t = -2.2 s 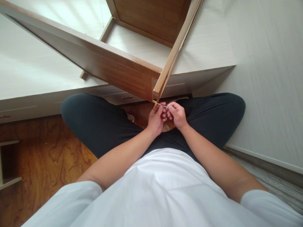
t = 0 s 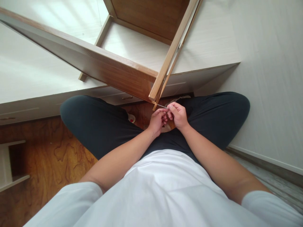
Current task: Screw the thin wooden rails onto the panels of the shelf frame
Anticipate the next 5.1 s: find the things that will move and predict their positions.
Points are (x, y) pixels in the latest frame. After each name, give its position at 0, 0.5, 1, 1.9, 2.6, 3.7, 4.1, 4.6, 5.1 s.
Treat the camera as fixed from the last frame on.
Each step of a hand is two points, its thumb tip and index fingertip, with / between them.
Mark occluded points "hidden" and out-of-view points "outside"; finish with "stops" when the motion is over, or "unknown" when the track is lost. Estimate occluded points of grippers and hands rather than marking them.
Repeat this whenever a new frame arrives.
left hand: (167, 113)/(167, 112) (160, 132)/(159, 134) (159, 121)/(157, 122) (160, 124)/(158, 126) stops

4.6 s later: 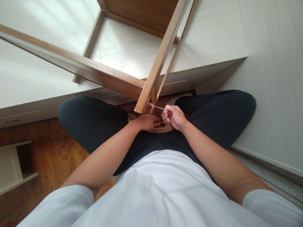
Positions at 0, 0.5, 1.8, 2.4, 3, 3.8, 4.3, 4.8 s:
right hand: (165, 106)/(167, 115) (164, 108)/(166, 117) (162, 111)/(161, 117) (162, 112)/(161, 116) (161, 113)/(159, 115) (161, 112)/(159, 117) (161, 109)/(159, 117) (165, 105)/(163, 115)

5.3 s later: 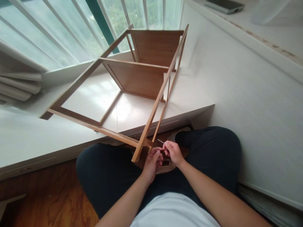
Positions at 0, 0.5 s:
wooden shelf frame: (133, 88) (123, 87)
left hand: (160, 150)/(161, 150) (136, 147)/(141, 147)

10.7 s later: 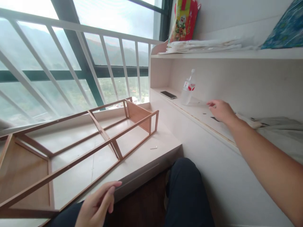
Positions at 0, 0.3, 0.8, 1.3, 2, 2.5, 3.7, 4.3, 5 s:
wooden shelf frame: (92, 145) (92, 145) (92, 145) (92, 145) (103, 134) (100, 136) stops
small dark screw: (205, 114) (191, 120) (164, 131) (132, 144) (121, 145) (113, 149) (117, 148) (113, 147) (112, 147)
left hand: (113, 191)/(117, 187) (123, 186)/(125, 187) (121, 187)/(126, 187) (104, 147)/(105, 140) (108, 145)/(113, 142) stops
right hand: (211, 105)/(207, 104) (205, 114)/(203, 114) (198, 110)/(201, 113) (133, 144)/(132, 144) (122, 146)/(120, 144) (118, 151)/(111, 149) (120, 150)/(116, 147) (116, 149)/(111, 148) (112, 147)/(111, 150)

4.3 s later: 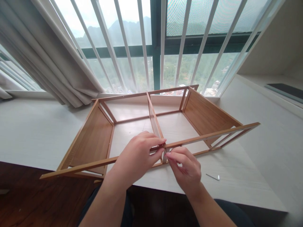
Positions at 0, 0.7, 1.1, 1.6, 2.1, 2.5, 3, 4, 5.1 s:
silver hex key: (213, 177) (213, 177) (213, 177) (213, 177) (213, 177) (213, 177) (213, 177) (213, 177) (189, 173)
small dark screw: (166, 152) (165, 150) (165, 150) (164, 148) (164, 147) (164, 146) (164, 146) (164, 142) (164, 142)
left hand: (162, 148)/(169, 144) (162, 147)/(168, 146) (162, 147)/(169, 146) (161, 144)/(167, 145) (161, 145)/(167, 148) (161, 142)/(166, 142) (161, 142)/(167, 144) (178, 192)/(184, 198) (194, 177)/(192, 181)
right hand: (170, 157)/(165, 156) (166, 154)/(165, 159) (166, 153)/(167, 159) (166, 152)/(167, 156) (166, 151)/(167, 157) (165, 151)/(168, 151) (165, 150)/(166, 153) (206, 160)/(205, 159) (193, 177)/(193, 180)

